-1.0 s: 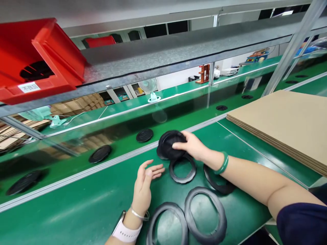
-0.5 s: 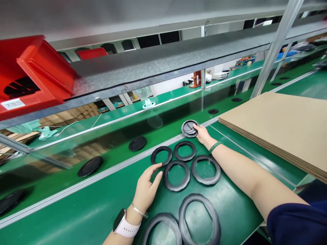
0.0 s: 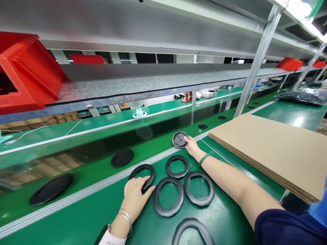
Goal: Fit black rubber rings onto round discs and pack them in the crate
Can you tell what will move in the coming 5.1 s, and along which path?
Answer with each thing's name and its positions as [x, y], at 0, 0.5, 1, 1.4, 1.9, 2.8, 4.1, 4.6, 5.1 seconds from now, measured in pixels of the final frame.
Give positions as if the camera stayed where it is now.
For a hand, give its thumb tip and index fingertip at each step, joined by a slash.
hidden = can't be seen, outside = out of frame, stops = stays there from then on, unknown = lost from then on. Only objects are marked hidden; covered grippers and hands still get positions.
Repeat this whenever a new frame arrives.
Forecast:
black disc with fitted ring: [180, 140] [145, 149] stops
black rubber ring: [142, 178] [146, 171] [146, 169] [138, 168] [145, 170] [145, 170] [144, 171] [144, 171] [143, 167]
small black round disc: [203, 127] [203, 127] [193, 130] [181, 136] [143, 154] [145, 169] [144, 170] [144, 171] [143, 168]
left hand: [153, 186]/[150, 178] [140, 176]/[143, 174] [150, 180]/[146, 178] [141, 174]/[141, 174] [152, 182]/[142, 179] [152, 184]/[143, 177] [152, 184]/[142, 177] [152, 184]/[142, 176] [151, 183]/[139, 175]
right hand: [183, 136]/[183, 135] [186, 130]/[184, 126] [194, 130]/[193, 129] unknown

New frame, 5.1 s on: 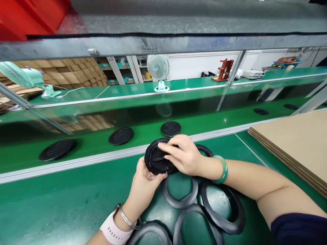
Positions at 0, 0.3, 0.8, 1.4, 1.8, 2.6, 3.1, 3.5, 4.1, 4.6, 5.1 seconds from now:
black rubber ring: [161, 157] [164, 162] [162, 164] [208, 112] [219, 120] stops
small black round disc: [161, 157] [164, 162] [162, 164] [208, 112] [219, 120] stops
black rubber ring: [180, 189] [180, 189] [180, 189] [181, 185] [168, 159] [162, 178] [167, 173] [174, 169] [175, 171] stops
left hand: [167, 171]/[154, 157] [170, 176]/[154, 157] [158, 166]/[154, 157] [179, 202]/[183, 178] [162, 167]/[167, 164] [156, 160]/[156, 179] [156, 161]/[166, 167] [168, 176]/[170, 175] [171, 184]/[166, 174] [171, 184]/[168, 173] [172, 183]/[167, 171]
right hand: [167, 155]/[160, 145] [165, 150]/[166, 147] [162, 169]/[160, 149] [201, 118]/[202, 111] [190, 124]/[191, 118] [197, 130]/[196, 126] [198, 139]/[196, 136] stops

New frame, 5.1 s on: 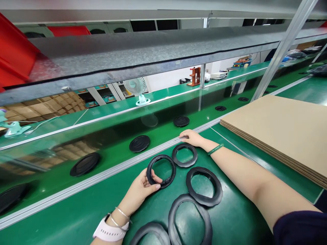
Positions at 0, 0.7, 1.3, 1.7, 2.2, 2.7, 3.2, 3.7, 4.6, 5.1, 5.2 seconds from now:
right hand: [182, 140]/[179, 138] [182, 140]/[178, 137] [181, 138]/[181, 130] [180, 136]/[181, 128] [181, 135]/[179, 132] [184, 135]/[184, 136] [182, 134]/[185, 136] [184, 132]/[188, 135] [185, 135]/[188, 136] stops

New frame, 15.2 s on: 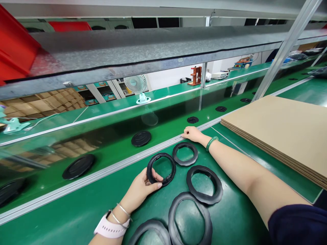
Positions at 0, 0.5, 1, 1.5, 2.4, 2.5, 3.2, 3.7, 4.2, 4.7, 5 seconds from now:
black rubber ring: [161, 169] [161, 170] [161, 170] [161, 170] [161, 170] [161, 170] [161, 170] [161, 170] [161, 169] [154, 164] [152, 164]
small black round disc: [193, 120] [193, 120] [193, 120] [193, 120] [193, 120] [193, 120] [183, 125] [182, 127] [180, 128] [144, 138] [146, 162]
left hand: [162, 183]/[155, 178] [162, 183]/[156, 177] [162, 183]/[156, 178] [162, 183]/[156, 177] [162, 183]/[156, 177] [163, 183]/[156, 177] [163, 182]/[157, 174] [163, 183]/[157, 175] [162, 181]/[157, 172] [159, 176]/[149, 169] [158, 174]/[148, 162]
right hand: [182, 135]/[188, 136] [182, 135]/[188, 136] [182, 135]/[188, 136] [182, 134]/[183, 135] [188, 128]/[186, 124] [188, 128]/[186, 123] [185, 127]/[184, 119] [184, 127]/[184, 124] [185, 127]/[184, 127] [166, 131]/[166, 133] [154, 163]/[154, 164]

